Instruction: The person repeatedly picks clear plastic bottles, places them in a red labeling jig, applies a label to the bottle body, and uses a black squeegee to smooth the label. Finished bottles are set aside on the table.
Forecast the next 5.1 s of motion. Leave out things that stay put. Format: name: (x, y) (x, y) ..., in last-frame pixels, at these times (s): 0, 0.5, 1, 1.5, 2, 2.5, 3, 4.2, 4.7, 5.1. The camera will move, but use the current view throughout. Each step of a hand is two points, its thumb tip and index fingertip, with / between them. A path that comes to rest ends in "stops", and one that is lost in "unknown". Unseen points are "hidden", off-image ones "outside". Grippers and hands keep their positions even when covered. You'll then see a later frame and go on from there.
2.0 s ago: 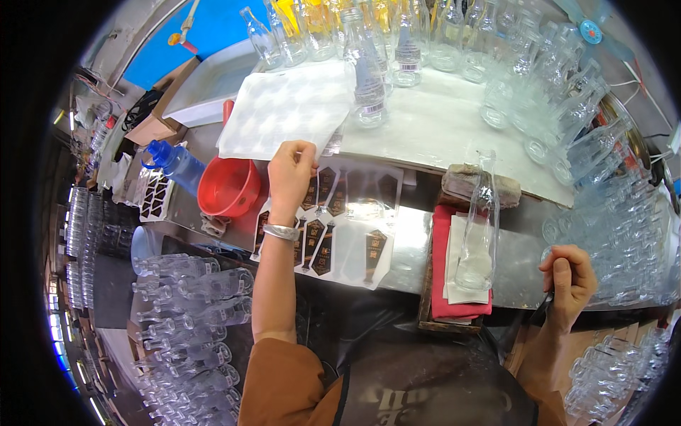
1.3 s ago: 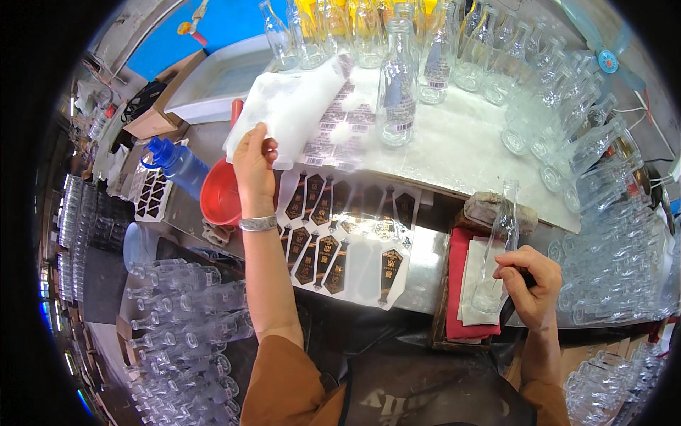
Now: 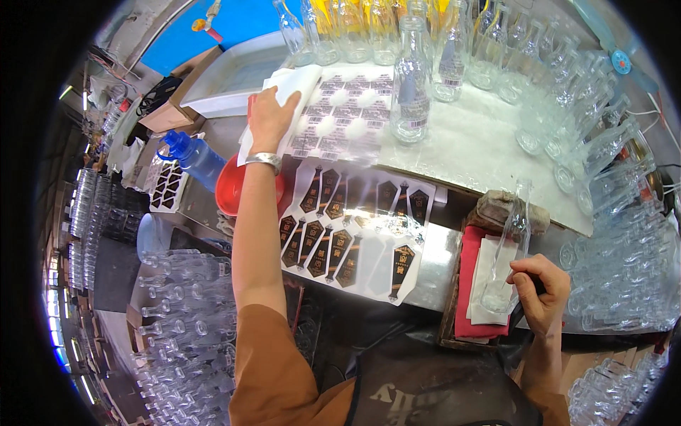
white glossy cover sheet: (285, 101) (266, 97) (400, 33) (542, 216) (491, 211) hidden hidden hidden hidden hidden
black squeegee card: (535, 285) (534, 300) (518, 300) (571, 320) (526, 292) hidden hidden (515, 326) (504, 321) (522, 324)
transparent barcode label: hidden hidden hidden hidden hidden hidden hidden (420, 213) (508, 260) (426, 211)
left hand: (296, 93)/(275, 89) (259, 97)/(257, 98) (409, 160)/(411, 106) (307, 158)/(301, 132) (470, 290)/(490, 237) (500, 293)/(515, 252) (435, 259)/(441, 225) (410, 208)/(413, 208) (503, 284)/(512, 277) (423, 201)/(424, 198)
right hand: (515, 274)/(514, 266) (527, 276)/(526, 268) (510, 237)/(515, 182) (590, 261)/(579, 234) (532, 255)/(510, 235) unknown

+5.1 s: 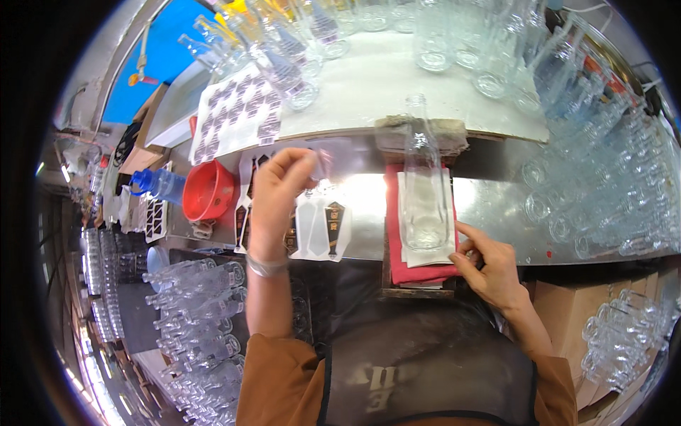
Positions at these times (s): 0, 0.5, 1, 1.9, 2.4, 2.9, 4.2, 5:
black squeegee card: (475, 261) (489, 271) (486, 291) (469, 264) (456, 205) (462, 257) (466, 260) (486, 226)
black tie-shaped label: (333, 224) (333, 224) (334, 226) (431, 251) (429, 200) (421, 207) (423, 199) (425, 200)
transparent barcode label: (320, 164) (268, 129) stops
left hand: (308, 156)/(315, 153) (237, 144)/(234, 136) (342, 266)/(337, 241) (335, 235)/(394, 195) (426, 209)/(396, 153) (418, 191)/(419, 151) (415, 212)/(399, 169) (418, 213)/(399, 169)
right hand: (452, 257)/(457, 224) (472, 251)/(474, 227) (475, 250)/(474, 227) (453, 243)/(440, 232) (427, 158)/(435, 149) (430, 218)/(441, 176) (438, 218)/(439, 194) (492, 172)/(473, 179)

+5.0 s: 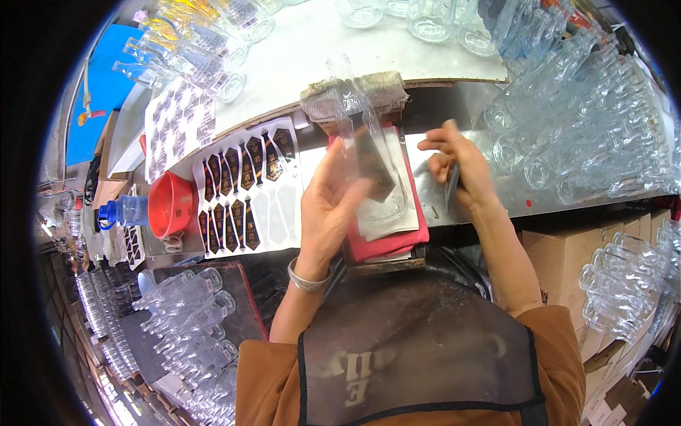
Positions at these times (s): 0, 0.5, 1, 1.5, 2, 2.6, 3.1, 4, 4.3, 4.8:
black squeegee card: (451, 183) (375, 97) (357, 77) (419, 165) (413, 159) (414, 154) (412, 145) (357, 149) (371, 233) (382, 139)
left hand: (367, 183)/(339, 139) (368, 184)/(341, 143) (370, 186)/(341, 142) (335, 102)/(361, 132) (339, 109)/(365, 121) (333, 102)/(363, 124) (328, 112)/(356, 125) (388, 222)/(318, 162) (383, 225)/(316, 165) (381, 223)/(323, 161)
right hand: (447, 123)/(428, 134) (386, 96)/(374, 75) (365, 81)/(350, 62) (373, 109)/(383, 131) (359, 104)/(376, 137) (364, 99)/(376, 133) (390, 99)/(381, 109) (368, 142)/(346, 128) (388, 227)/(370, 224) (394, 149)/(380, 127)

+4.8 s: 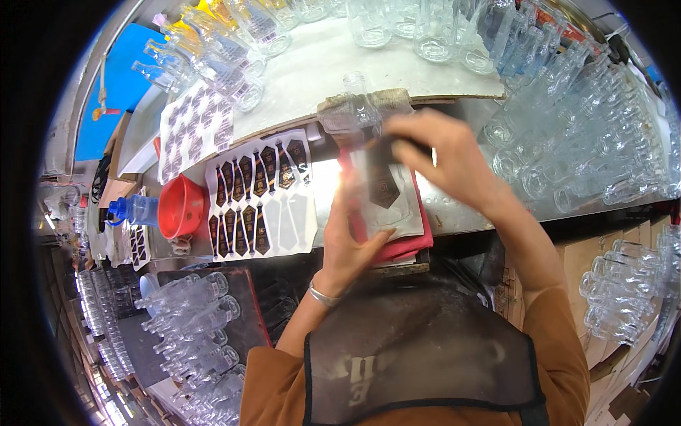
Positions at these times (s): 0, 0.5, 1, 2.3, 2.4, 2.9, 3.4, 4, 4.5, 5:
black squeegee card: (392, 148) (367, 187) (409, 260) hidden hidden hidden (429, 209) (436, 233) (435, 230) (446, 187)
transparent barcode label: (222, 135) (222, 135) (222, 135) (271, 148) (302, 139) (378, 176) stops
left hand: (387, 230)/(336, 169) (390, 229)/(342, 172) (394, 227)/(353, 170) (265, 154)/(269, 151) (300, 152)/(300, 141) (375, 199)/(374, 165) (362, 189)/(359, 152) (375, 194)/(369, 154) (374, 189)/(366, 147) (378, 192)/(369, 148)
right hand: (402, 157)/(389, 137) (379, 180)/(376, 173) (427, 252)/(412, 240) (410, 222)/(411, 174) (406, 222)/(408, 174) (398, 225)/(404, 175) (407, 173)/(403, 161) (395, 191)/(400, 157) (392, 188)/(398, 164) (465, 149)/(442, 159)

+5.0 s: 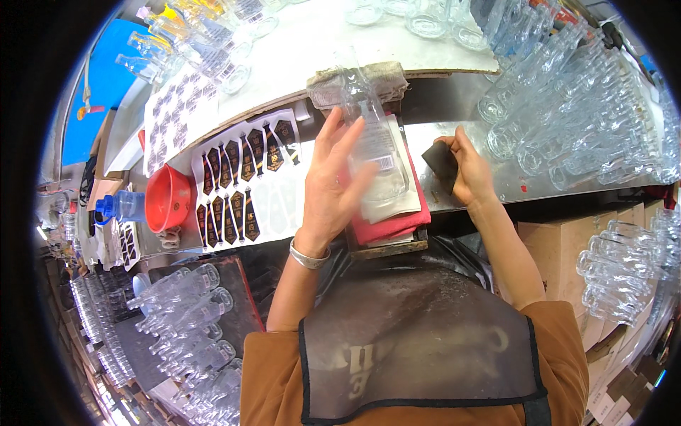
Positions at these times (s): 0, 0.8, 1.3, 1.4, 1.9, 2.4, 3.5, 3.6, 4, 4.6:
black squeegee card: (441, 164) (400, 116) (390, 82) (368, 117) (364, 163) (361, 205) (405, 161) (394, 90) (389, 223) (441, 189)
clear bottle: (370, 138) (371, 141) (372, 140) (373, 143) (379, 153) (371, 131) (361, 135) (361, 137) (360, 136) (241, 9)
transparent barcode label: (375, 149) (376, 152) (374, 149) (375, 155) (377, 147) (378, 140) (366, 153) (366, 155) (368, 152) (261, 29)
left hand: (372, 167)/(362, 121) (372, 168)/(361, 121) (375, 167)/(344, 111) (376, 168)/(334, 108) (402, 199)/(345, 129) (392, 207)/(322, 142) (376, 213)/(343, 150) (371, 208)/(339, 146) (348, 65)/(324, 44) outside
right hand: (459, 125)/(435, 136) (409, 112)/(394, 87) (396, 92)/(373, 68) (381, 95)/(353, 74) (355, 145)/(350, 133) (375, 177)/(367, 169) (418, 166)/(405, 145) (396, 109)/(388, 90) (400, 219)/(389, 209) (452, 191)/(442, 179)

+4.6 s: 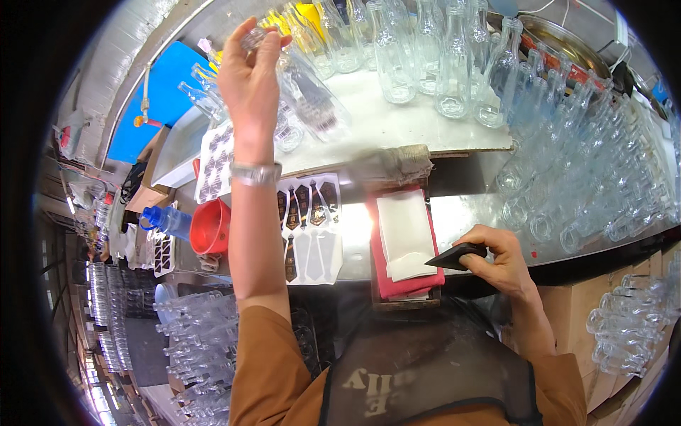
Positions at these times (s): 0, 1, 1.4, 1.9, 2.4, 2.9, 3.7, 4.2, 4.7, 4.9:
black squeegee card: (453, 257) (446, 263) (474, 248) (449, 280) (445, 284) (443, 289) (457, 290) (466, 288) (463, 292) (447, 285)
clear bottle: (393, 55) (397, 57) (403, 185) (399, 204) (400, 211) (399, 207) stops
transparent barcode label: (319, 112) (315, 98) (315, 98) (315, 98) (315, 98) (315, 98) hidden hidden hidden hidden
black tie-shaped label: (330, 195) (330, 195) (330, 195) (330, 195) (330, 195) (330, 195) (330, 195) (333, 245) stops
left hand: (273, 37)/(257, 25) (391, 21)/(376, 22) (380, 98)/(385, 87) (400, 258)/(376, 196) (406, 263)/(381, 216) (406, 262)/(381, 219) (360, 237)/(339, 209) (330, 288)/(324, 260) (321, 285)/(318, 275) (326, 286)/(323, 268)
right hand: (463, 259)/(455, 248) (455, 261)/(447, 240) (457, 204)/(441, 202) (417, 235)/(421, 212) (429, 243)/(429, 221) (432, 251)/(432, 228) (442, 253)/(445, 229) (455, 251)/(453, 236) (450, 255)/(445, 243) (427, 263)/(422, 251)

